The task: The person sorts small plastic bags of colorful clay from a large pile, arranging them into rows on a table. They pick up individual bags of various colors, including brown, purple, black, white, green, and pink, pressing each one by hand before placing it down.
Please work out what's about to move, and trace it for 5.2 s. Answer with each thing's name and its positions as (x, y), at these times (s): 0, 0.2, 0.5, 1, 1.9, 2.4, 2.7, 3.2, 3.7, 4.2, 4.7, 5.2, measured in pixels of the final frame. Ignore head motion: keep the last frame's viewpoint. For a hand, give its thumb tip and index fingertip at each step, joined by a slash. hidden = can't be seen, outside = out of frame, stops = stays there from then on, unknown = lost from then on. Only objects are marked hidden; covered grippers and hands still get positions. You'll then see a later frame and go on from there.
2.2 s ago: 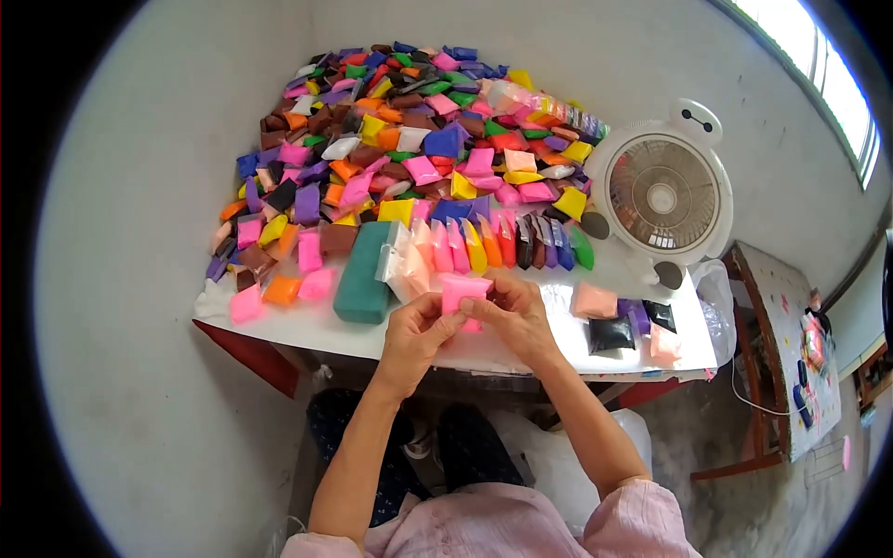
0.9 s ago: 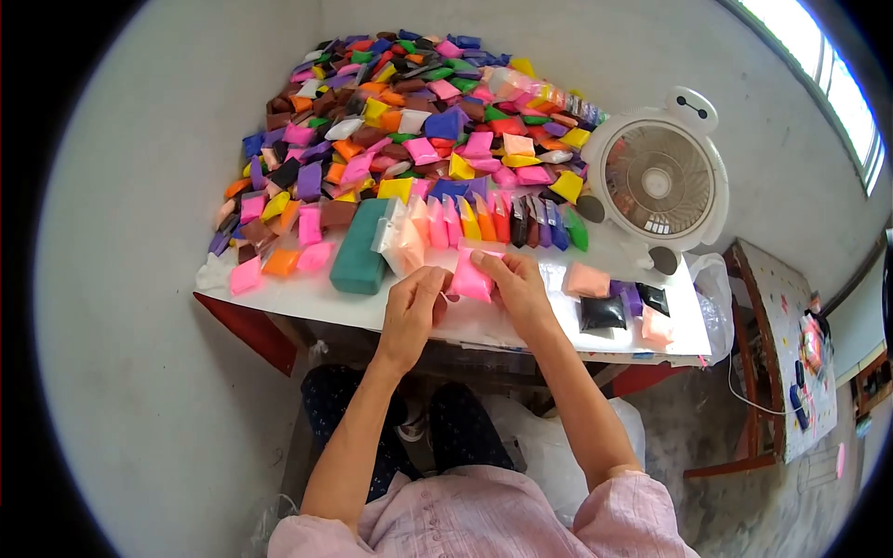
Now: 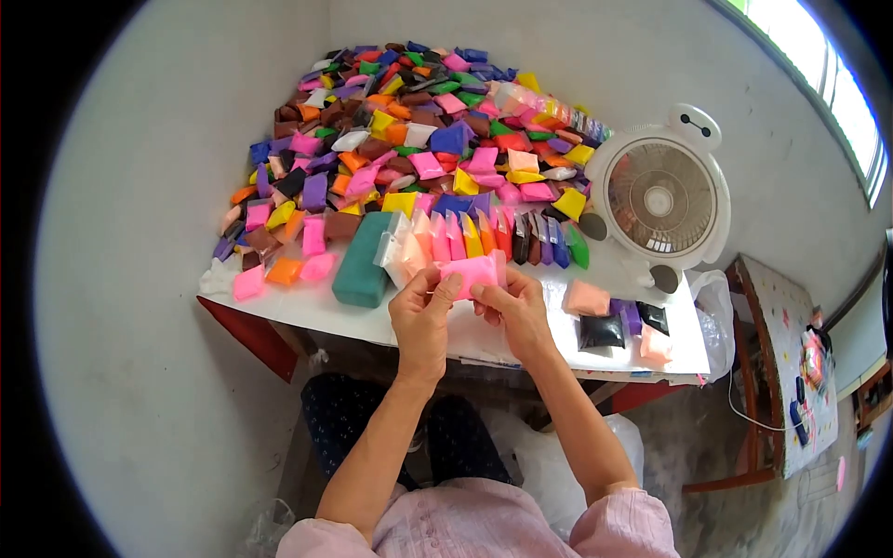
light pink clay bag: (470, 275) (465, 282) (457, 284) (452, 285) (471, 299) (475, 303) (468, 296) (462, 301) (465, 304) (469, 271) (426, 263) (427, 258)
left hand: (455, 273)/(458, 271) (447, 272)/(449, 272) (440, 271)/(442, 275) (449, 279)/(451, 279) (447, 311)/(444, 298) (452, 315)/(452, 313) (449, 308)/(446, 311) (454, 316)/(447, 319) (454, 319)/(448, 320) (420, 307)/(421, 297) (407, 307)/(414, 295) (412, 312)/(417, 301)
right hand: (474, 284)/(474, 285) (462, 298)/(462, 299) (453, 307)/(454, 308) (454, 308)/(453, 309) (482, 282)/(464, 273) (478, 282)/(467, 269) (502, 273)/(511, 271) (485, 314)/(494, 312) (484, 317)/(497, 318) (465, 285)/(478, 293) (430, 287)/(448, 280) (435, 283)/(449, 274)

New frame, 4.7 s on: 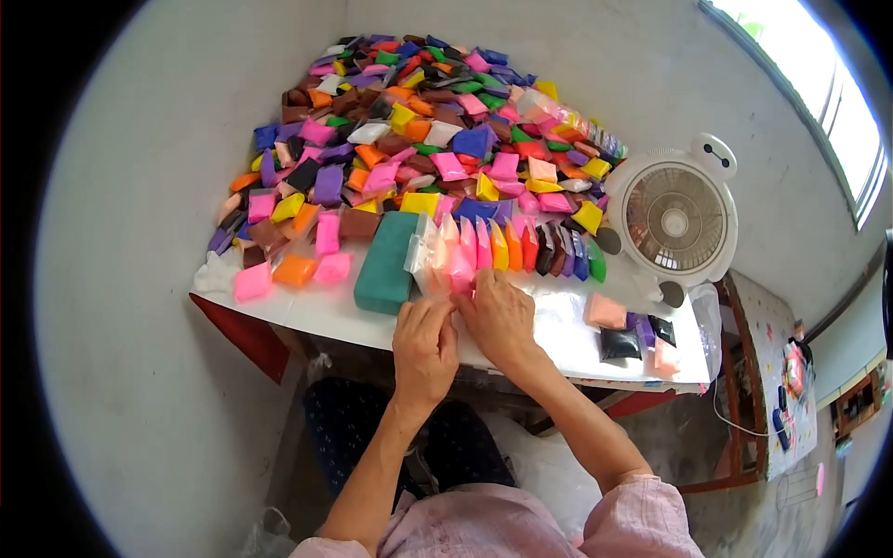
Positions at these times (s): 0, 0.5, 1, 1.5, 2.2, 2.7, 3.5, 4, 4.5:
hot pink clay bag: (328, 233) (328, 233) (328, 233) (328, 226) (486, 292) (494, 296) (494, 299) (504, 309) (497, 304)
left hand: (444, 318)/(453, 306) (447, 323)/(455, 312) (420, 321)/(427, 309) (324, 237)/(310, 230) (485, 311)/(485, 307) (495, 290)/(497, 286) (487, 288)/(491, 282) (497, 292)/(498, 293) (485, 282)/(486, 290)
right hand: (461, 297)/(480, 290) (466, 292)/(481, 284) (482, 310)/(494, 307) (481, 310)/(493, 308) (499, 302)/(496, 292) (498, 303)/(503, 310) (498, 308)/(505, 313) (513, 300)/(519, 310) (519, 289)/(515, 316)

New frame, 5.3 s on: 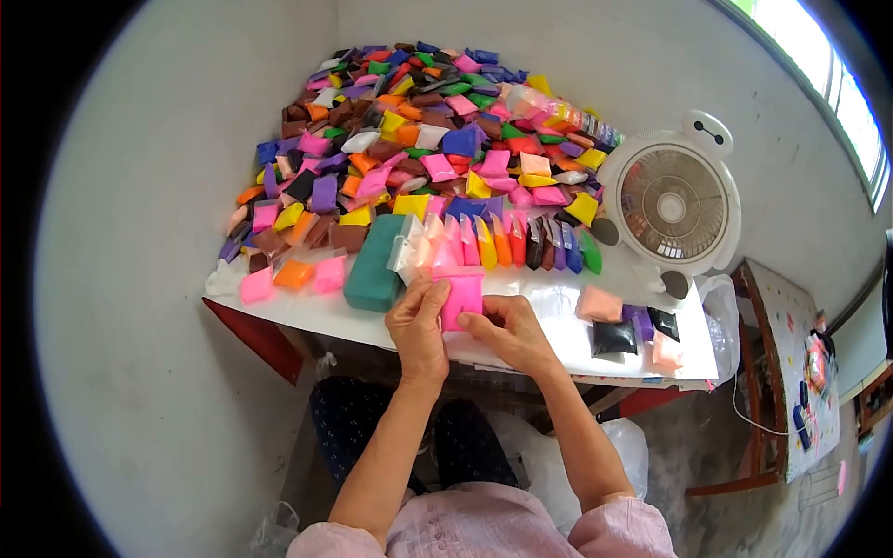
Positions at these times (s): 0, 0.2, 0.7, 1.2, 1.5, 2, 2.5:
hot pink clay bag: (459, 299) (459, 297) (462, 289) (452, 286) (469, 326) (473, 329) (503, 324)
left hand: (443, 282)/(447, 287) (440, 282)/(444, 289) (462, 294)/(465, 291) (451, 287)/(454, 287) (475, 325)/(473, 322) (477, 325)/(478, 323) (505, 319)/(504, 307)
right hand: (462, 317)/(476, 326) (462, 317)/(478, 326) (470, 315)/(472, 318) (476, 312)/(481, 316) (486, 298)/(484, 294) (497, 297)/(488, 305) (581, 337)/(595, 323)

